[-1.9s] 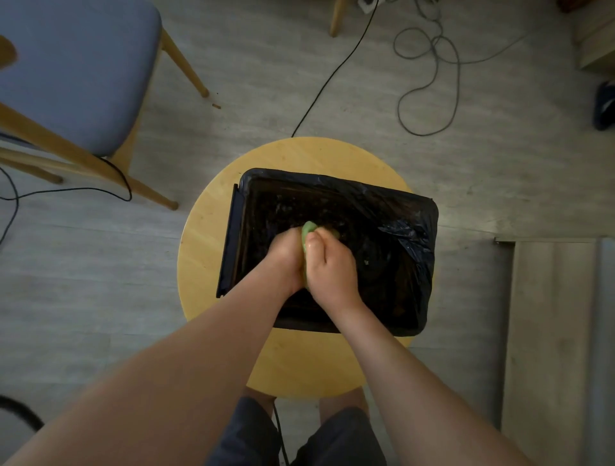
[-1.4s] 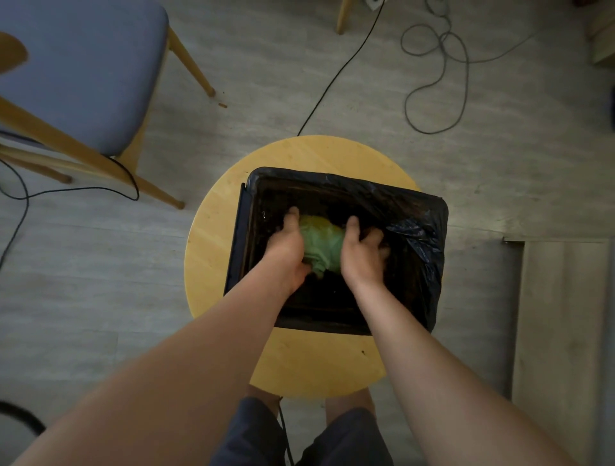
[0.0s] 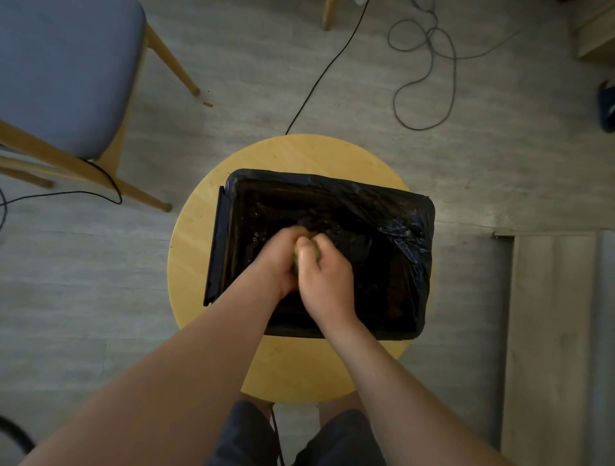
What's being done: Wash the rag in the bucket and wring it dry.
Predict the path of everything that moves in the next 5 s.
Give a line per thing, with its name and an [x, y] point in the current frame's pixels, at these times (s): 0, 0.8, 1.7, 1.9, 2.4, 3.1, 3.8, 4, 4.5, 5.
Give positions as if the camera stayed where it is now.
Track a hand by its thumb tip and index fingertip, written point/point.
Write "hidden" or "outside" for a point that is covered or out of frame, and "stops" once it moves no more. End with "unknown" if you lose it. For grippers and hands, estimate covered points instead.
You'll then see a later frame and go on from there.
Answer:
green rag: [306, 250] [304, 259] [309, 243] [298, 248] [316, 249] [321, 247] [308, 231] [308, 245] [313, 230] [321, 245]
left hand: [310, 238]/[317, 247] [305, 227]/[309, 231] [307, 221]/[315, 227] [307, 226]/[318, 234] [306, 229]/[322, 230] [313, 210]/[307, 229] [306, 228]/[314, 238] [310, 239]/[324, 238] [318, 224]/[326, 236] [310, 238]/[320, 238]
right hand: [305, 241]/[302, 264] [316, 231]/[309, 247] [323, 237]/[330, 238] [305, 233]/[294, 249] [347, 232]/[349, 241] [357, 226]/[347, 243] [307, 242]/[306, 265] [323, 230]/[320, 248] [309, 235]/[297, 257] [355, 229]/[349, 242]

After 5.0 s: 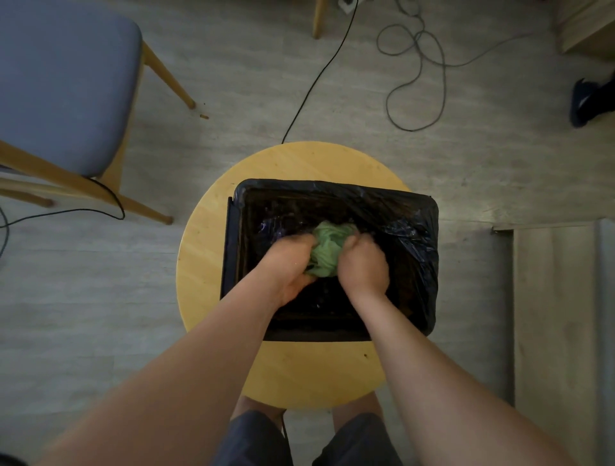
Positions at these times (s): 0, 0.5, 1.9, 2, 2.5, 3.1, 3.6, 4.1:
green rag: [328, 249] [316, 246] [343, 242] [342, 249] [356, 255] [349, 252] [340, 250] [338, 237]
left hand: [318, 242]/[327, 242] [322, 239]/[327, 245] [341, 256]/[331, 231] [342, 267]/[329, 218] [349, 269]/[359, 208] [337, 254]/[328, 255] [331, 277]/[321, 273] [353, 255]/[335, 253]
right hand: [360, 231]/[355, 244] [316, 248]/[317, 279] [349, 242]/[334, 236] [351, 247]/[338, 238] [352, 253]/[332, 247] [345, 278]/[351, 258] [341, 260]/[346, 237] [318, 271]/[342, 236]

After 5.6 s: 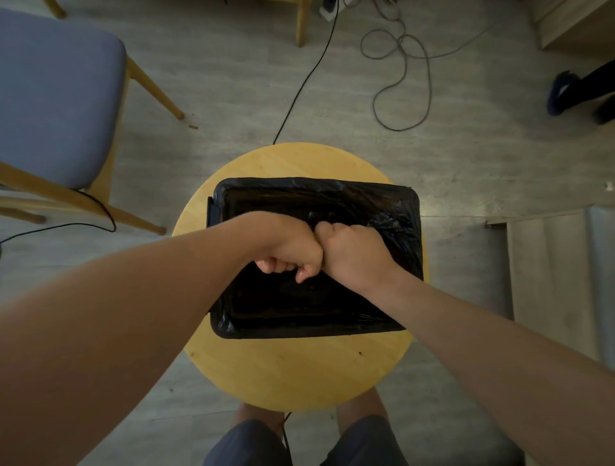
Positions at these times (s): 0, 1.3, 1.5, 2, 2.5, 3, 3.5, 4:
green rag: hidden [296, 271] [318, 251] [353, 264] [323, 239] [320, 252] [325, 248] [400, 269]
left hand: [298, 277]/[300, 267] [303, 274]/[297, 266] [313, 271]/[305, 254] [294, 261]/[337, 218] [309, 244]/[303, 244] [307, 282]/[305, 264] [325, 275]/[317, 265] [403, 288]/[396, 259]
right hand: [317, 251]/[328, 243] [320, 260]/[329, 249] [319, 257]/[317, 239] [318, 273]/[328, 272] [320, 249]/[329, 241] [325, 245]/[332, 238] [334, 237]/[344, 228] [410, 277]/[401, 269]

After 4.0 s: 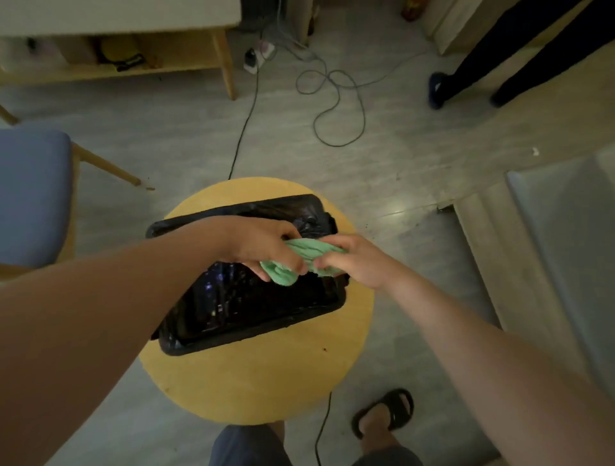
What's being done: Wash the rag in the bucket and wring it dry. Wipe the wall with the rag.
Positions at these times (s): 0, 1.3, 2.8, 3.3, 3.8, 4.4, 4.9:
green rag: [303, 258] outside hidden hidden hidden hidden hidden
left hand: [305, 271]/[304, 251] outside unknown
right hand: [310, 261]/[304, 257] outside unknown

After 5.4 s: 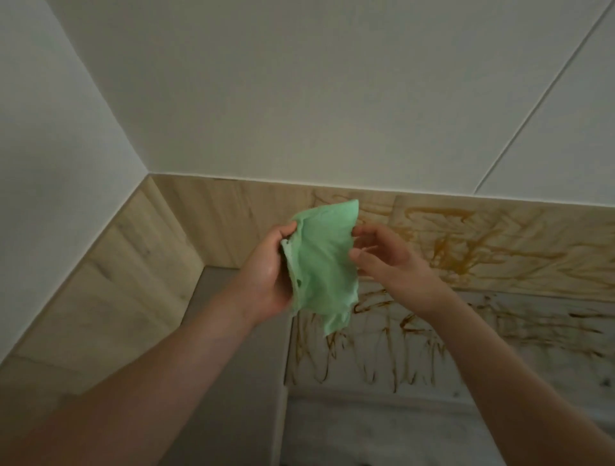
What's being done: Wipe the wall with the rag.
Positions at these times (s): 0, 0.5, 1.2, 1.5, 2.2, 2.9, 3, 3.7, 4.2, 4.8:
green rag: [324, 264] [352, 279] [338, 227] [316, 206] [308, 241] [309, 254] [310, 257] [324, 268] [323, 268] [337, 229]
left hand: [300, 228]/[328, 234] [335, 263]/[352, 261] [289, 236]/[294, 225] [290, 233]/[278, 211] [283, 244]/[279, 225] [280, 255]/[278, 237] [284, 259]/[283, 242] [284, 262]/[284, 243] [287, 261]/[283, 244] [297, 256]/[294, 238]
right hand: [350, 250]/[349, 236] [361, 258]/[342, 261] [340, 224]/[338, 214] [303, 217]/[306, 197] [294, 256]/[289, 241] [299, 267]/[293, 254] [301, 269]/[293, 259] [326, 278]/[314, 275] [326, 277]/[309, 273] [324, 234]/[320, 222]

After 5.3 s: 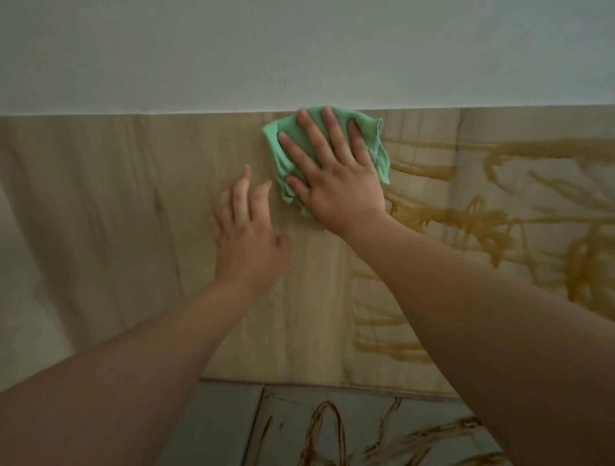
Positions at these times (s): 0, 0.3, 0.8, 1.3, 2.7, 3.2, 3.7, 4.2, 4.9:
green rag: [325, 157] [422, 151] [376, 288] [395, 223] [395, 365] [434, 368] [452, 247] [469, 201] [599, 164]
left hand: [280, 243]/[265, 189] [312, 196]/[297, 149] [310, 196]/[296, 158] [331, 244]/[327, 211] [342, 266]/[324, 227] [340, 264]/[322, 225] [387, 223]/[387, 191] [385, 226]/[388, 192] [455, 214]/[465, 164]
right hand: [293, 173]/[292, 129] [381, 161]/[398, 114] [356, 311]/[338, 283] [356, 241]/[359, 201] [398, 397]/[376, 391] [442, 401]/[410, 387] [423, 265]/[416, 235] [433, 212]/[439, 173] [564, 164]/[606, 130]

